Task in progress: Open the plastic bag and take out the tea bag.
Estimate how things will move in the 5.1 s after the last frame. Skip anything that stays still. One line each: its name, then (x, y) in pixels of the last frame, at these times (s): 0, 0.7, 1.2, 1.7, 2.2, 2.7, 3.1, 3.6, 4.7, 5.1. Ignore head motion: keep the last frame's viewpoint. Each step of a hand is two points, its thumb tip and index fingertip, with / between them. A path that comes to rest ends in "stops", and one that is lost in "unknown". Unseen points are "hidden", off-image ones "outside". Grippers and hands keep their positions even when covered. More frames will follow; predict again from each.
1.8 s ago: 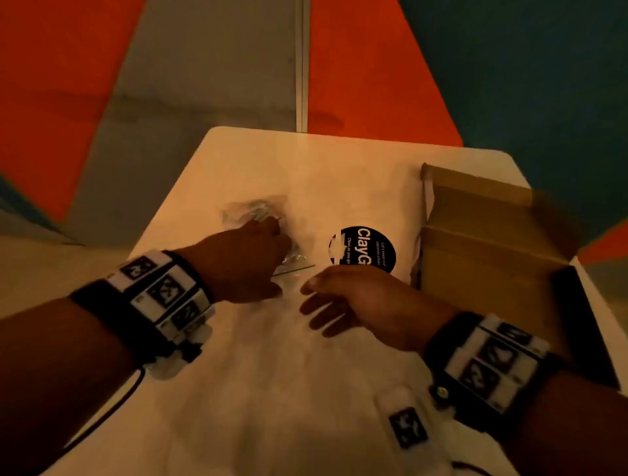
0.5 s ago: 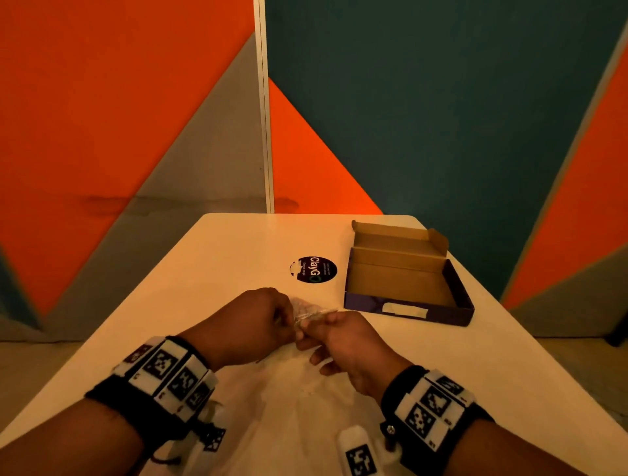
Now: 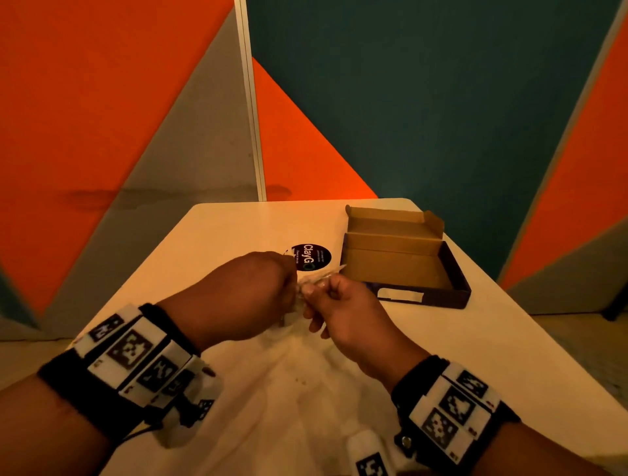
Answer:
clear plastic zip bag: (302, 292) (291, 311) (284, 307) (302, 318) (298, 341) (292, 345) (292, 345) stops
left hand: (297, 280)/(291, 287) (306, 282)/(296, 300) (270, 255)/(253, 275) (282, 354)/(286, 265) (291, 367)/(297, 306) (287, 368)/(293, 315) (282, 371)/(290, 307) (285, 373)/(293, 310) (283, 374)/(289, 311) (280, 373)/(288, 315)
right hand: (306, 283)/(306, 300) (306, 280)/(301, 292) (323, 300)/(325, 317) (331, 304)/(346, 317) (322, 314)/(311, 314) (318, 321)/(313, 326) (321, 310)/(324, 310) (306, 335)/(307, 336) (317, 328)/(312, 331) (316, 318)/(313, 323)

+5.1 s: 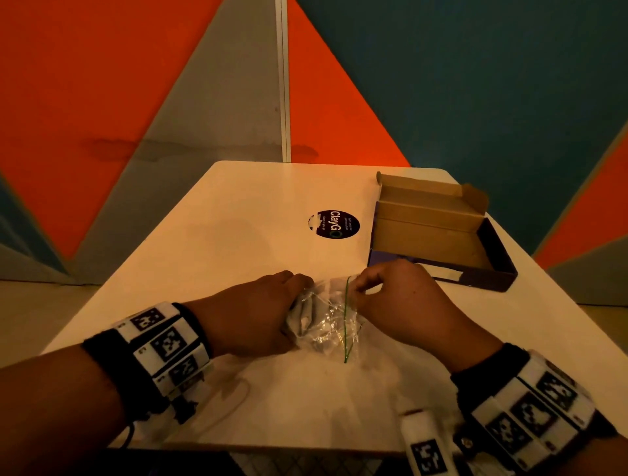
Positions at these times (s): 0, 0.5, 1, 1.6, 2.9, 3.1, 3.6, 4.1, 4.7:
clear plastic zip bag: (322, 319) (301, 314) (305, 302) stops
white tea bag: hidden (355, 288) (363, 238) (332, 211) (326, 237) (333, 240) (301, 234) (308, 239) (349, 249)
white tea bag: hidden (363, 290) (370, 242) (379, 234) (363, 218) (361, 233) hidden hidden hidden
left hand: (308, 342)/(318, 284) (287, 345)/(298, 286) (311, 295)/(316, 237) (317, 208)/(316, 210) (331, 217)/(342, 211) (346, 224)/(365, 183) (312, 210)/(315, 218) (311, 218)/(313, 233) (343, 233)/(347, 236)
right hand: (351, 289)/(346, 294) (373, 267)/(370, 273) (389, 230)/(383, 232) (399, 230)/(401, 219) (373, 230)/(368, 248) (366, 240)/(363, 259) (396, 244)/(392, 258) (398, 239)/(394, 235) (381, 225)/(359, 222)

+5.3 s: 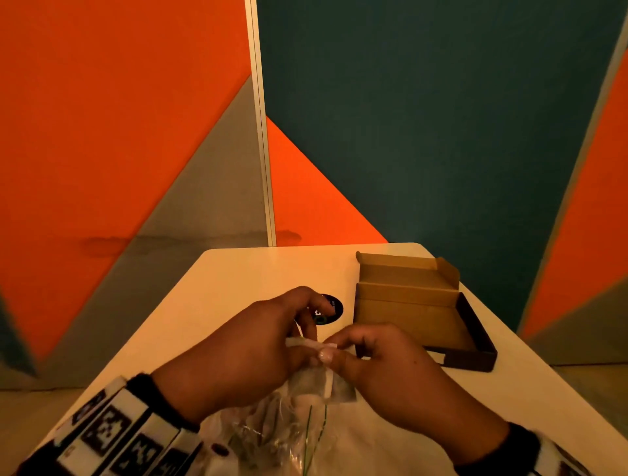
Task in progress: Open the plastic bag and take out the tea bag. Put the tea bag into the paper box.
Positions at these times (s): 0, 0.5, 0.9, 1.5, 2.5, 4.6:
white tea bag: (307, 373) (316, 362) (308, 364) (261, 341) (305, 326) (377, 281)
white tea bag: (341, 385) (347, 381) (338, 352) (368, 338) (346, 372) (380, 283)
left hand: (323, 349)/(337, 309) (320, 338)/(304, 356) (318, 339)/(322, 337) (276, 312)/(282, 315) (303, 316)/(300, 311) unknown
right hand: (317, 345)/(310, 350) (335, 339)/(324, 347) (312, 358)/(308, 332) (343, 330)/(343, 335) (329, 346)/(321, 351) (379, 282)/(381, 282)

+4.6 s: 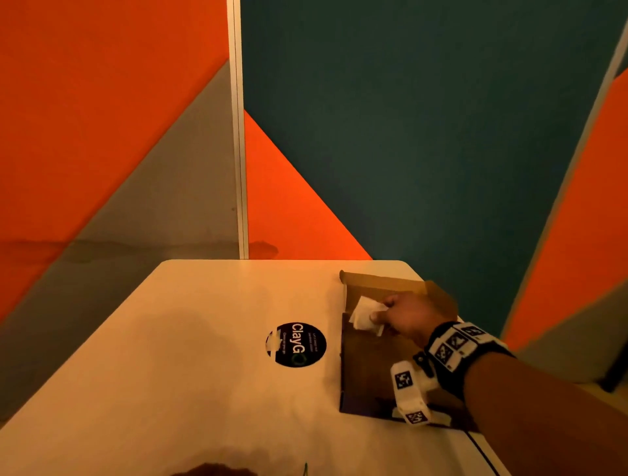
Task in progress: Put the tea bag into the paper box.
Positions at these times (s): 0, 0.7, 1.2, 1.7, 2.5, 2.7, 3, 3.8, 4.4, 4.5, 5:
clear plastic zip bag: (305, 470) (305, 470) outside outside outside outside outside stops
white tea bag: (368, 314) (360, 332) stops
white tea bag: (371, 317) (362, 335) stops
right hand: (370, 316)/(373, 316) (361, 328)/(370, 323) outside outside outside outside outside outside outside outside outside

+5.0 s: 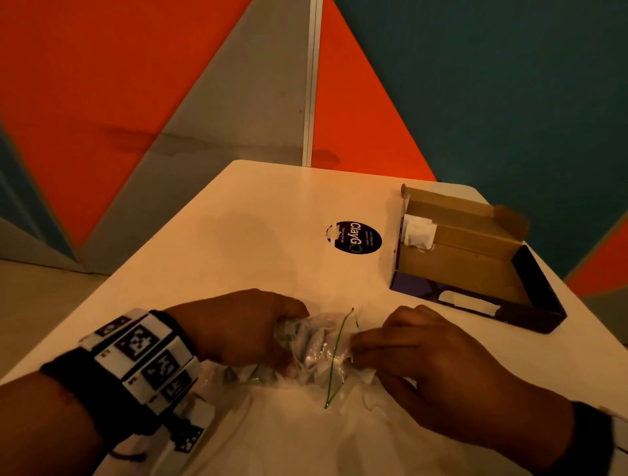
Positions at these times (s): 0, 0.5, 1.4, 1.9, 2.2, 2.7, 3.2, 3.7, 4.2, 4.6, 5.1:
white tea bag: hidden (365, 352) (372, 278) (320, 240) (348, 276) (337, 259) (274, 265) (300, 276) (369, 256) (368, 276) (349, 287)
white tea bag: hidden (371, 356) (388, 285) (395, 261) (375, 252) (367, 247) (299, 246) (323, 248) (383, 222) (386, 244) (411, 296)
left hand: (298, 370)/(312, 332) (299, 370)/(313, 331) (347, 341)/(360, 267) (333, 240)/(298, 238) (377, 270)/(383, 239) (344, 234)/(344, 239) (283, 242)/(289, 247) (309, 254)/(309, 263) (390, 275)/(399, 260) (404, 279)/(396, 264) (350, 293)/(348, 279)
right hand: (373, 380)/(345, 372) (388, 376)/(362, 361) (407, 284)/(392, 271) (406, 251)/(404, 246) (375, 253)/(376, 250) (383, 261)/(376, 272) (417, 278)/(409, 266) (390, 252)/(383, 257) (402, 241)/(413, 196) (402, 227)/(374, 218) (410, 261)/(392, 268)

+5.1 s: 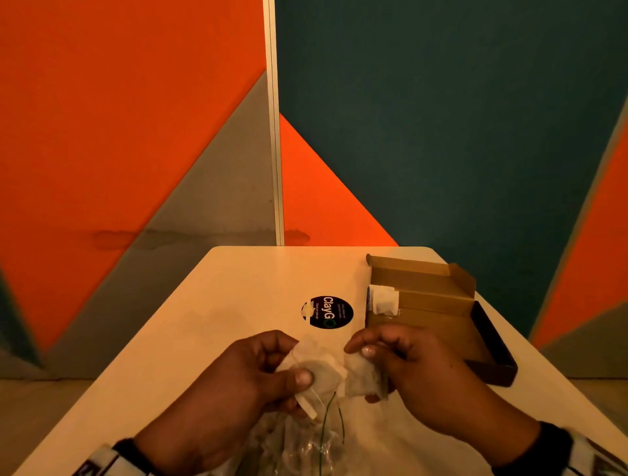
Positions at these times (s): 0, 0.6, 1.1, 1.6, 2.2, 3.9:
white tea bag: (312, 375) (313, 386) (307, 383) (290, 363) (317, 370) (347, 375)
white tea bag: (364, 376) (348, 392) (355, 388) (392, 358) (348, 378) (359, 377)
left hand: (312, 381)/(311, 366) (328, 383)/(323, 367) (314, 351)/(320, 357) (298, 341)/(300, 349) (329, 349)/(326, 351) (345, 353)/(340, 352)
right hand: (361, 343)/(345, 353) (309, 382)/(314, 377) (338, 367)/(329, 366) (378, 341)/(369, 343) (330, 351)/(326, 350) (351, 350)/(339, 340)

